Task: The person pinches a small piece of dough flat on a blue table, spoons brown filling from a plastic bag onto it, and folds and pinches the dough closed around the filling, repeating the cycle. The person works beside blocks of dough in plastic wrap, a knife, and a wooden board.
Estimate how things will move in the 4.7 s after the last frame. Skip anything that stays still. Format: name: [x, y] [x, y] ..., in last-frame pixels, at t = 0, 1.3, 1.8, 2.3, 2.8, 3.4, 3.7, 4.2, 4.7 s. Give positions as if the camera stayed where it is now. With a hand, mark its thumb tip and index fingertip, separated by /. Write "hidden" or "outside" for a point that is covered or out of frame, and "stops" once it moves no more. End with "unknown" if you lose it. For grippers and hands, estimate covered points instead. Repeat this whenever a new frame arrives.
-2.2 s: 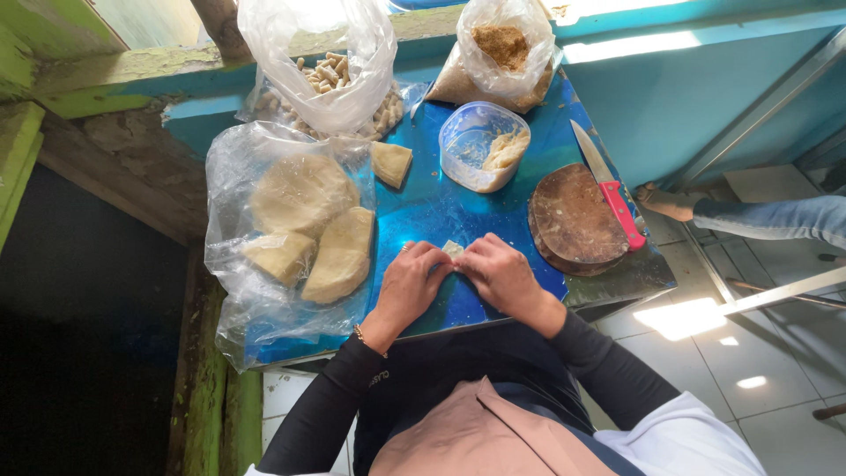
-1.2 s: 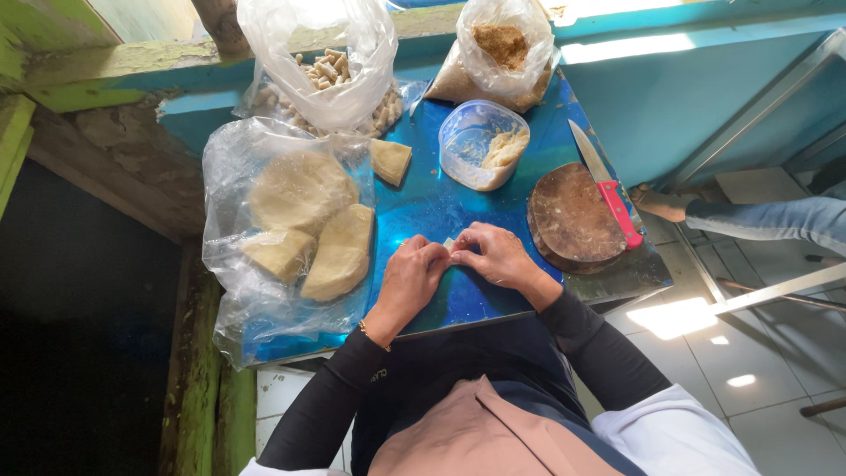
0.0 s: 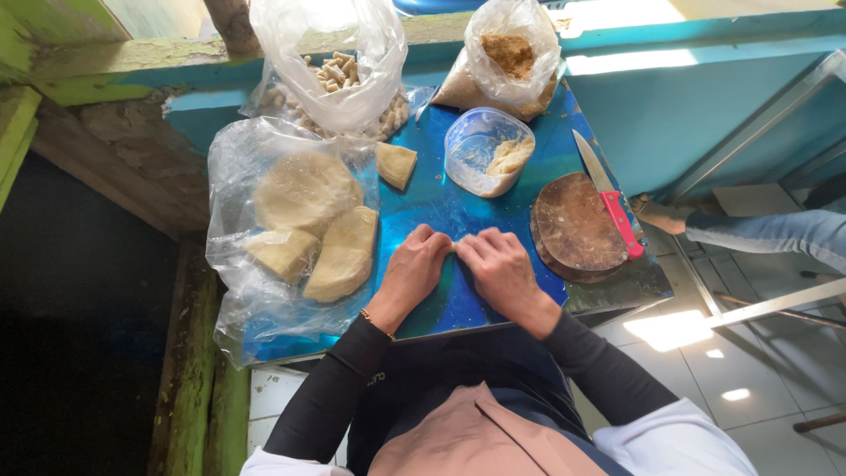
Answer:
thin pale dough wrapper: hidden hidden hidden [396, 130] [467, 239] [455, 270] stops
left hand: [448, 247]/[447, 245] [413, 224]/[412, 219] [419, 230]/[422, 227] [412, 196]/[403, 170] [454, 236]/[458, 213] [441, 292]/[447, 286] [451, 295]/[454, 284] [449, 281]/[454, 263] [431, 279]/[437, 272]
right hand: [468, 257]/[456, 242] [392, 170]/[395, 162] [393, 162]/[393, 157] [394, 104]/[399, 107] [469, 228]/[462, 215] [483, 278]/[470, 276] [502, 227]/[494, 210] [504, 164]/[493, 159] [482, 264]/[451, 251]

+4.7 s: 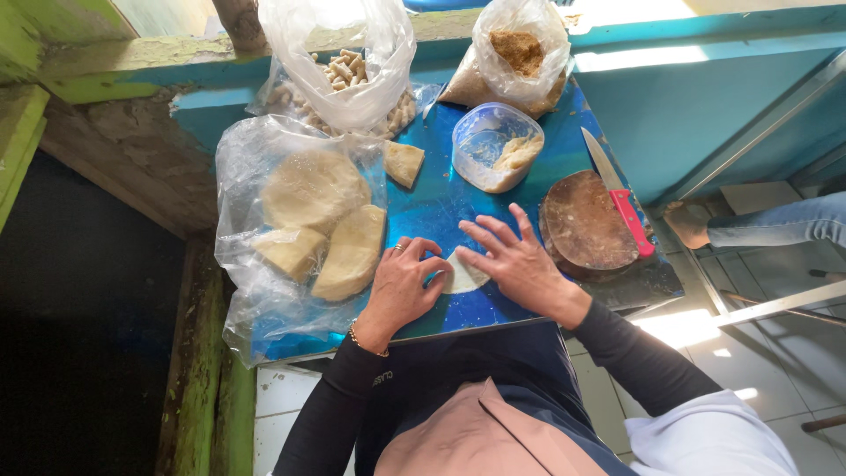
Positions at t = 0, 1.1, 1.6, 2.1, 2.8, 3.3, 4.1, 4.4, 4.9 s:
small pale plastic spoon: hidden hidden hidden hidden hidden [538, 51] [480, 247] [479, 259] [484, 260]
left hand: [441, 278]/[447, 271] [445, 276]/[446, 273] [439, 269]/[446, 254] [438, 266]/[443, 250] [438, 265]/[445, 247] [438, 265]/[445, 247] [441, 261]/[447, 247] [455, 283]/[465, 266] [454, 287]/[468, 271]
right hand: [492, 263]/[460, 250] [508, 185]/[505, 173] [517, 69]/[520, 67] [530, 67]/[534, 67] [530, 61]/[532, 66] [564, 41]/[558, 44] [502, 235]/[497, 232] [502, 254]/[496, 249] [504, 255]/[497, 248]

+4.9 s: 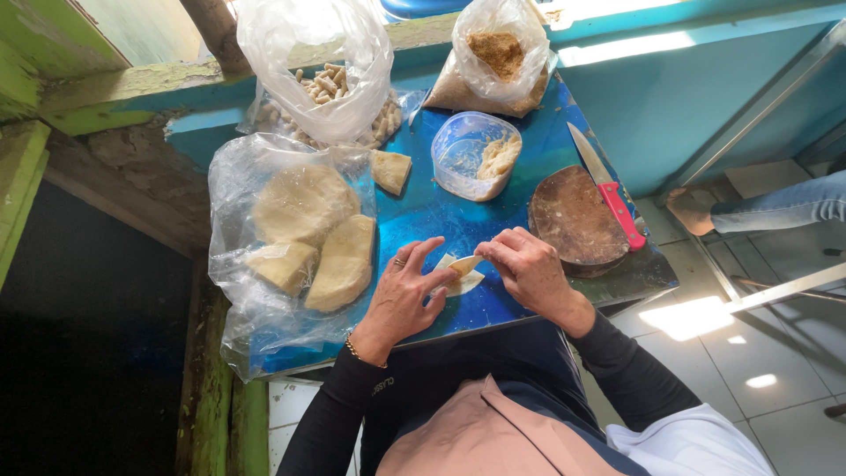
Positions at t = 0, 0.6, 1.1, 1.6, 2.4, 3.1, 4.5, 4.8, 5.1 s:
thin pale dough wrapper: [460, 278] [460, 278] [460, 278] [460, 278] [452, 276] [453, 277] [448, 267] stops
small pale plastic spoon: [469, 263] [473, 260] [531, 52] hidden hidden hidden hidden hidden hidden
left hand: [442, 291]/[454, 274] [436, 289]/[444, 270] [434, 293]/[437, 279] [421, 293]/[417, 288] [434, 288]/[423, 286] [437, 290]/[428, 278] [441, 274]/[439, 272] [439, 276]/[435, 270] [441, 283]/[437, 280]
right hand: [489, 257]/[481, 251] [495, 252]/[489, 247] [552, 50]/[556, 50] [478, 178]/[479, 173] [470, 276]/[477, 273] [469, 281]/[481, 271] [449, 279]/[454, 270] [454, 284]/[449, 276] [448, 276]/[450, 269]

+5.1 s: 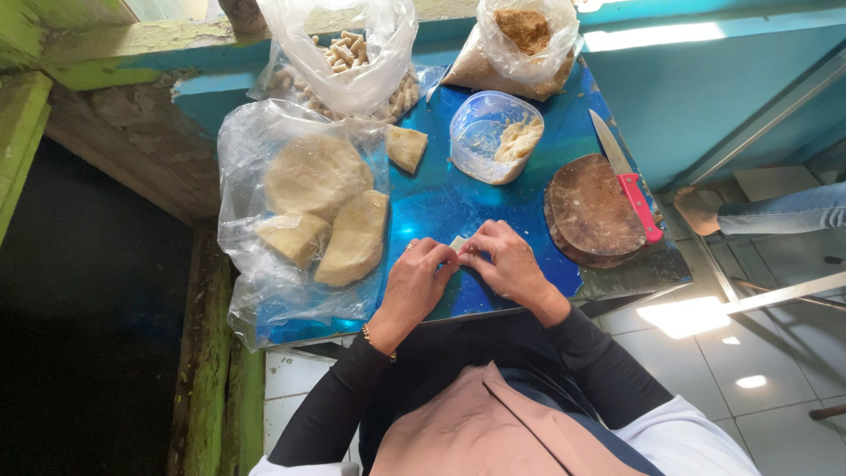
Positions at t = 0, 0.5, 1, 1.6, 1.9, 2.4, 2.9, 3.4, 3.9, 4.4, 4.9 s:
thin pale dough wrapper: [459, 247] [460, 245] [459, 245] [458, 237] [457, 227] [454, 202] hidden hidden hidden hidden hidden
left hand: [455, 265]/[451, 261] [455, 249]/[449, 247] [455, 250]/[453, 249] [454, 247]/[449, 239] [457, 238]/[449, 240] [437, 223]/[441, 236] [443, 230]/[437, 238] [445, 233]/[436, 242] stops
right hand: [462, 258]/[465, 251] [463, 259]/[467, 252] [467, 254]/[469, 251] [474, 253]/[461, 234] [463, 249]/[461, 231] [468, 210]/[464, 202] [396, 97]/[395, 85] [403, 156]/[407, 147] [406, 145]/[404, 142] stops

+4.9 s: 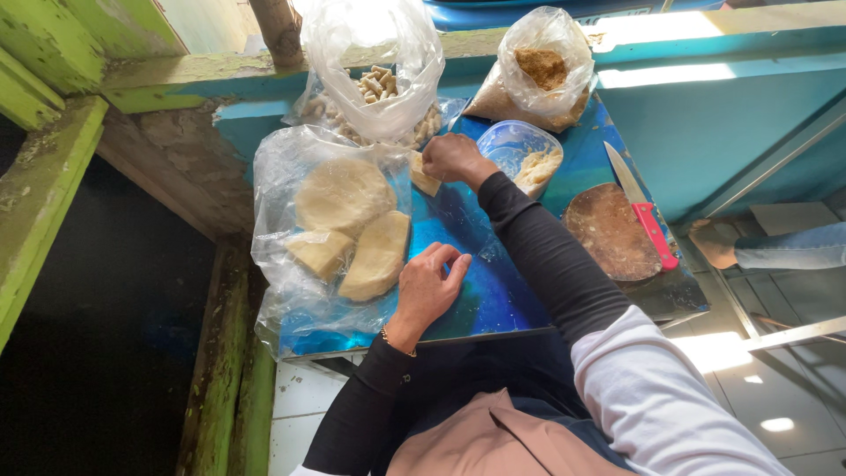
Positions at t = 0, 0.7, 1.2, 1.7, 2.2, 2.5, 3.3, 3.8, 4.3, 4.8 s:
thin pale dough wrapper: hidden hidden [460, 160] [474, 269] [478, 244] [482, 268] stops
left hand: [470, 258]/[459, 264] [434, 204]/[432, 172] [422, 216]/[430, 196] [480, 285]/[470, 250] [473, 250]/[474, 249] [473, 293]/[475, 283] [474, 295]/[477, 274] [473, 291]/[475, 274] [465, 289]/[464, 267] [462, 288]/[464, 268]
right hand: [430, 168]/[430, 169] [425, 155]/[424, 151] [464, 152]/[460, 152] [496, 268]/[492, 262] [500, 252]/[493, 246] [510, 293]/[494, 282] [538, 192]/[528, 184] [535, 191]/[534, 184] [506, 258]/[472, 245] [500, 253]/[470, 245]

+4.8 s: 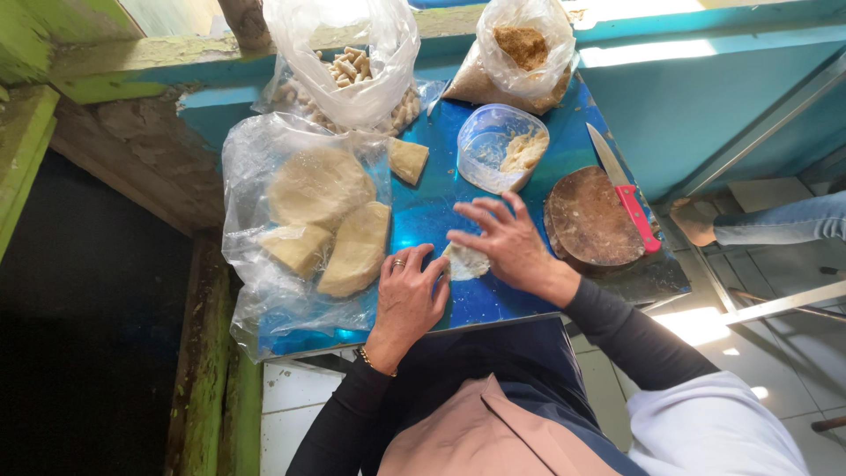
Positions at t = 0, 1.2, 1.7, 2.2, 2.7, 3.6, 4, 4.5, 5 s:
small pale plastic spoon: hidden hidden [547, 50] [543, 80] [483, 248] [485, 248] [517, 191] hidden hidden
left hand: [445, 281]/[446, 259] [441, 265]/[442, 253] [444, 264]/[444, 251] [439, 266]/[440, 251] [454, 271]/[464, 251] [456, 278]/[465, 260] [442, 271]/[450, 248] [438, 263]/[431, 245] [445, 260]/[434, 250]
right hand: [483, 243]/[452, 236] [529, 46]/[524, 51] [575, 38]/[574, 46] [577, 71]/[569, 78] [511, 239]/[508, 237] [514, 247]/[510, 238] [557, 180]/[549, 186] [539, 50]/[534, 29] [486, 263]/[494, 260]

